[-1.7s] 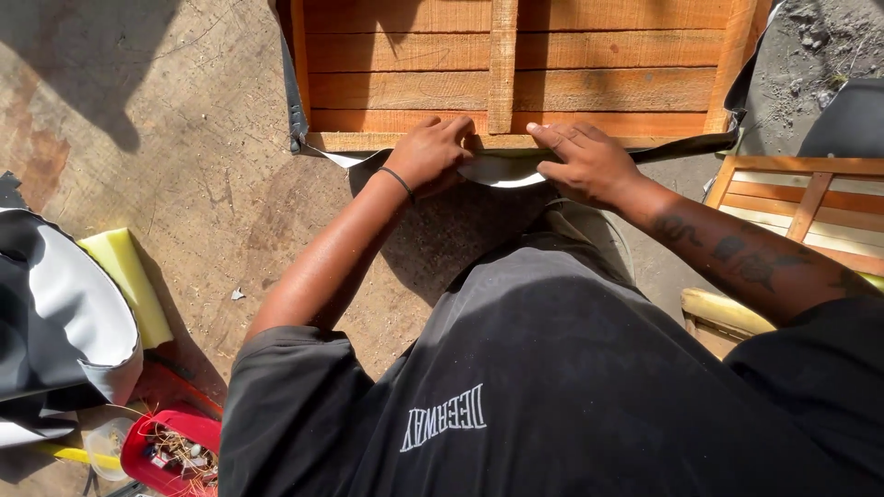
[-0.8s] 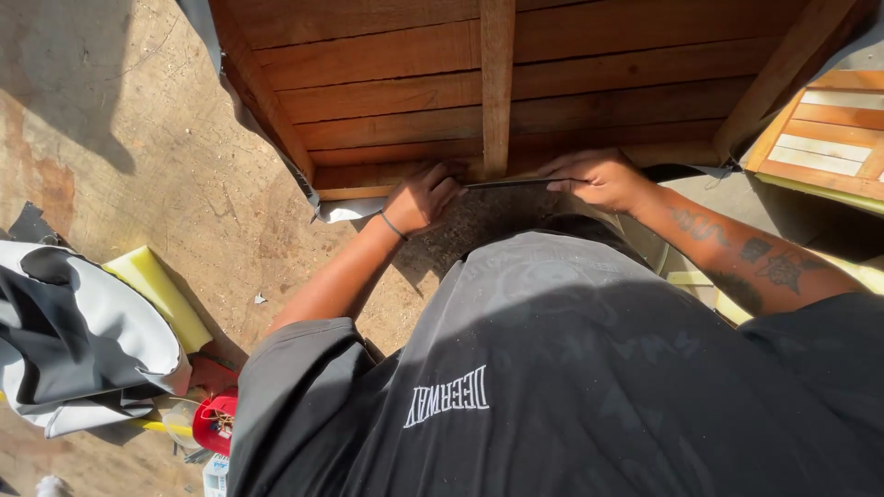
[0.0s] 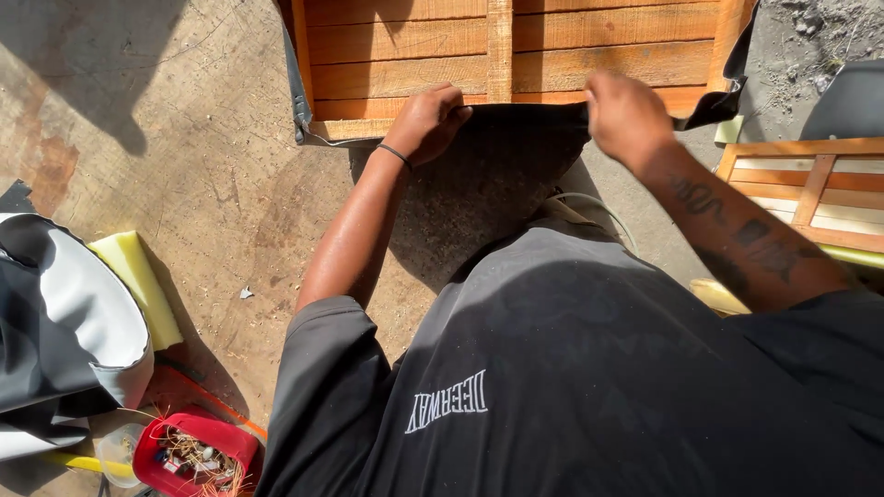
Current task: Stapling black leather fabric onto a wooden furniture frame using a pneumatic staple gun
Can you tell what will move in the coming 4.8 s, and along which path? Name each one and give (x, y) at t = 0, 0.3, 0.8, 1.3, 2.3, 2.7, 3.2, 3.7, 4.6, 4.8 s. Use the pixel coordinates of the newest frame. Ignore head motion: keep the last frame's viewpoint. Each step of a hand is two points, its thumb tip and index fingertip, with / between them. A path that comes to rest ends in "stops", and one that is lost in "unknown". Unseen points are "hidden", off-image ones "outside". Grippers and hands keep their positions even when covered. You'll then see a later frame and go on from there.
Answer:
wooden frame with black leather cover: (514, 58) (516, 57) (534, 0) outside (530, 70) (530, 65) (535, 75) (523, 78) (537, 74) (537, 79)
pneumatic staple gun: hidden hidden hidden hidden (335, 366) (356, 350) (439, 213) (458, 215) (523, 217) (533, 216)
left hand: (468, 111)/(449, 120) (470, 101)/(451, 110) outside/(408, 3) outside (356, 332)/(315, 365) (363, 354)/(377, 365) (431, 254)/(436, 261) (450, 253)/(454, 261) (514, 252)/(506, 255) (523, 250)/(508, 252)
right hand: (585, 98)/(594, 103) (520, 104)/(561, 110) outside unknown

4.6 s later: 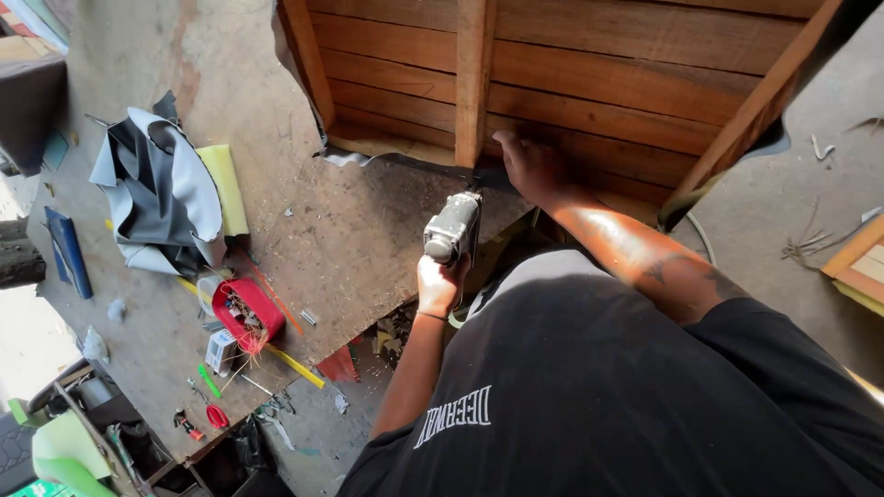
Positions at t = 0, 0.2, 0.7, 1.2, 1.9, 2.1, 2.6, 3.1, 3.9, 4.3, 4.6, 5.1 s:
wooden frame with black leather cover: (532, 86) (529, 92) (538, 92) (534, 87) (474, 30) (471, 27) (460, 27) (474, 61) outside outside outside (491, 17)
pneumatic staple gun: (453, 232) (467, 233) (504, 233) (384, 264) (327, 280) (327, 280) (327, 280) (327, 280) (327, 280) (327, 280) (327, 280) (339, 279)
left hand: (467, 254)/(465, 253) (478, 255)/(471, 251) (510, 262)/(506, 252) (406, 275)/(389, 263) (263, 66)/(290, 54) (335, 151)/(356, 134) (375, 254)/(391, 230) (397, 176)/(383, 146) (287, 16)/(302, 32) (295, 14)/(297, 28) (370, 119)/(362, 133) (386, 249)/(340, 259)
right hand: (504, 146)/(498, 136) (513, 136)/(508, 123) (543, 118)/(542, 115) (503, 153)/(508, 135) (532, 173)/(564, 161) (577, 120)/(609, 103) (383, 99)/(415, 36) (459, 176)/(433, 163) outside (312, 41)/(343, 11) (394, 149)/(423, 151) (400, 159)/(423, 157)

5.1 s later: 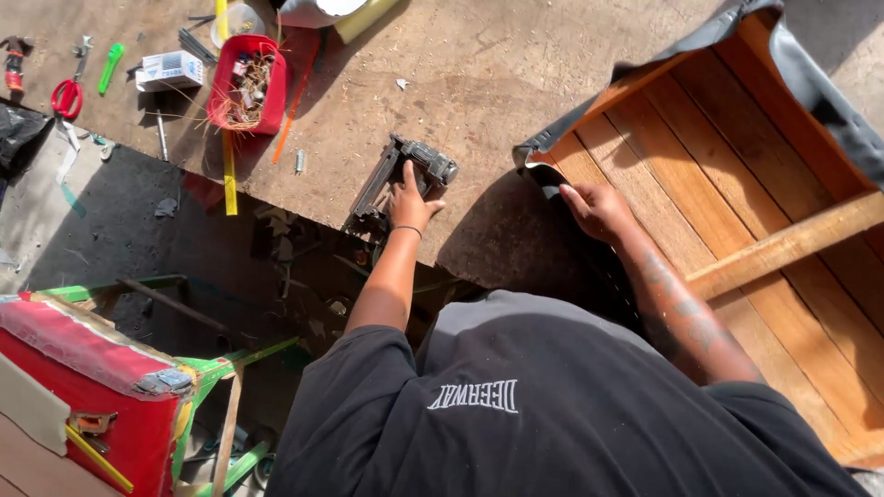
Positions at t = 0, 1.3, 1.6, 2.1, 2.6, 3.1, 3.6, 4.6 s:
wooden frame with black leather cover: (739, 221) (716, 275) (717, 278) (740, 275) (748, 273) (714, 221) (666, 238) (677, 251)
pneumatic staple gun: (401, 186) (543, 234) (550, 253) (564, 277) (516, 268) (391, 192) stops
left hand: (443, 205)/(406, 166) (524, 263)/(518, 274) (528, 282)/(520, 292) (546, 307)/(533, 317) (518, 300)/(496, 294) (407, 215)/(397, 181) (483, 201)/(488, 145) (555, 178)/(552, 178)
right hand: (563, 191)/(568, 206) (559, 193)/(564, 209) (560, 193)/(564, 207) (561, 192)/(563, 206) (567, 194)/(573, 208) (543, 210)/(567, 177) (530, 195)/(528, 186) (516, 203)/(543, 187)

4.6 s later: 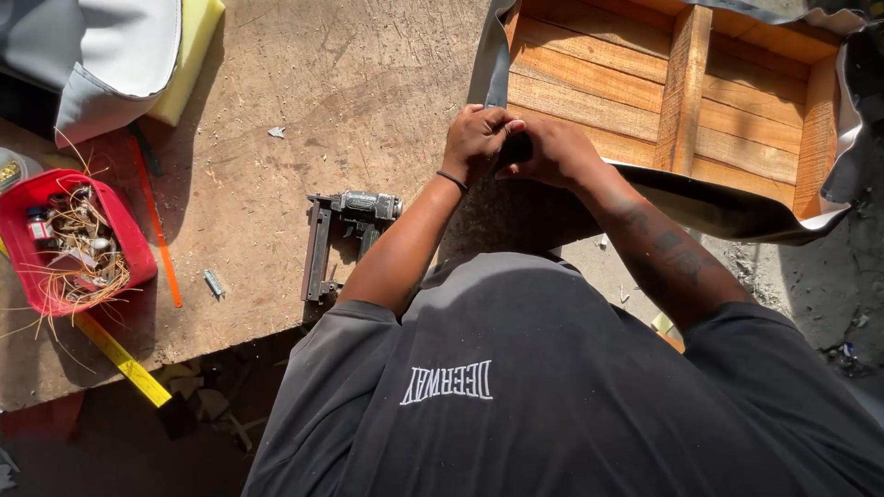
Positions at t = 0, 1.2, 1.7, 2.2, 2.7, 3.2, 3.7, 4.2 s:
wooden frame with black leather cover: (677, 110) (688, 109) (664, 116) (628, 126) (615, 130) (609, 127) (653, 136) (653, 144)
pneumatic staple gun: (348, 242) (348, 242) (350, 246) (349, 248) (438, 255) (460, 244) (441, 237) (432, 220)
left hand: (521, 124)/(515, 127) (492, 131)/(473, 96) (414, 218)/(380, 200) (381, 251)/(348, 243) (462, 277)/(436, 280) (485, 256)/(461, 255) (473, 254)/(450, 257) (471, 237)/(444, 252)
right hand: (509, 164)/(521, 136) (504, 131)/(539, 141) (492, 148)/(512, 163) (480, 165)/(500, 179) (486, 163)/(503, 175) (485, 166)/(503, 179) stops

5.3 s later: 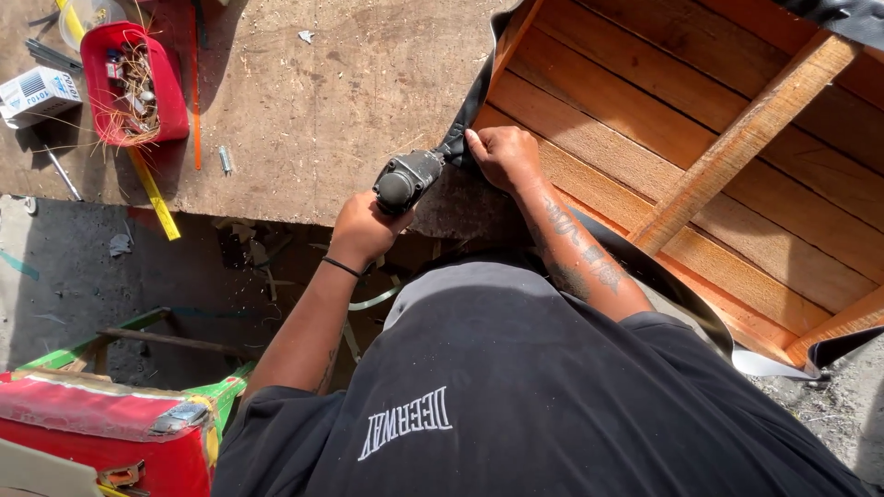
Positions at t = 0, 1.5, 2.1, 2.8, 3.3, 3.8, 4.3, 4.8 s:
wooden frame with black leather cover: (704, 159) (670, 180) (678, 178) (642, 139) (638, 156) (687, 176) (756, 188) (877, 138)
pneumatic staple gun: (410, 182) (443, 205) (421, 216) (345, 158) (335, 149) (360, 165) stops
left hand: (420, 210)/(393, 216) (447, 238)/(430, 244) (429, 242)/(411, 257) (387, 180)/(350, 145) (379, 170)/(348, 136) (592, 246)/(612, 229) (693, 301)/(702, 306) outside
right hand: (463, 133)/(484, 155) (480, 103)/(504, 130) (520, 81)/(516, 104) (501, 180)/(508, 162) (518, 96)/(527, 74) (747, 399)/(820, 409) (765, 373)/(765, 370) outside

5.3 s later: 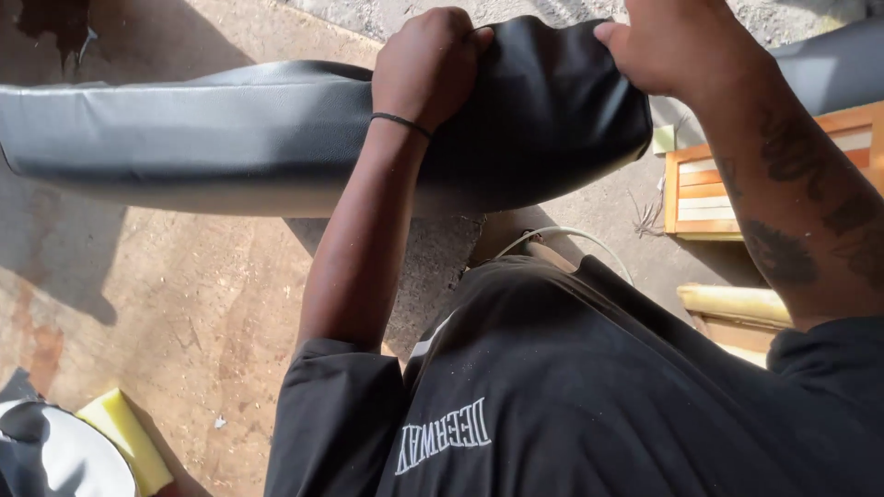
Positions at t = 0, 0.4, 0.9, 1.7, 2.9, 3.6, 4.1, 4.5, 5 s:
wooden frame with black leather cover: (331, 131) (338, 178) (364, 186) (393, 167) (469, 105) (463, 98) (452, 165) (439, 233) (452, 251)
left hand: (484, 34)/(459, 59) (488, 83)/(466, 106) (479, 96)/(456, 123) (476, 80)/(450, 97) outside unknown
right hand: (582, 37)/(618, 38) (515, 79)/(522, 96) (560, 136)/(530, 95) (492, 80)/(478, 76) (494, 14)/(498, 26) (469, 6)/(503, 28) (467, 98)/(490, 127) (462, 213)/(489, 226) (410, 313)/(422, 319)

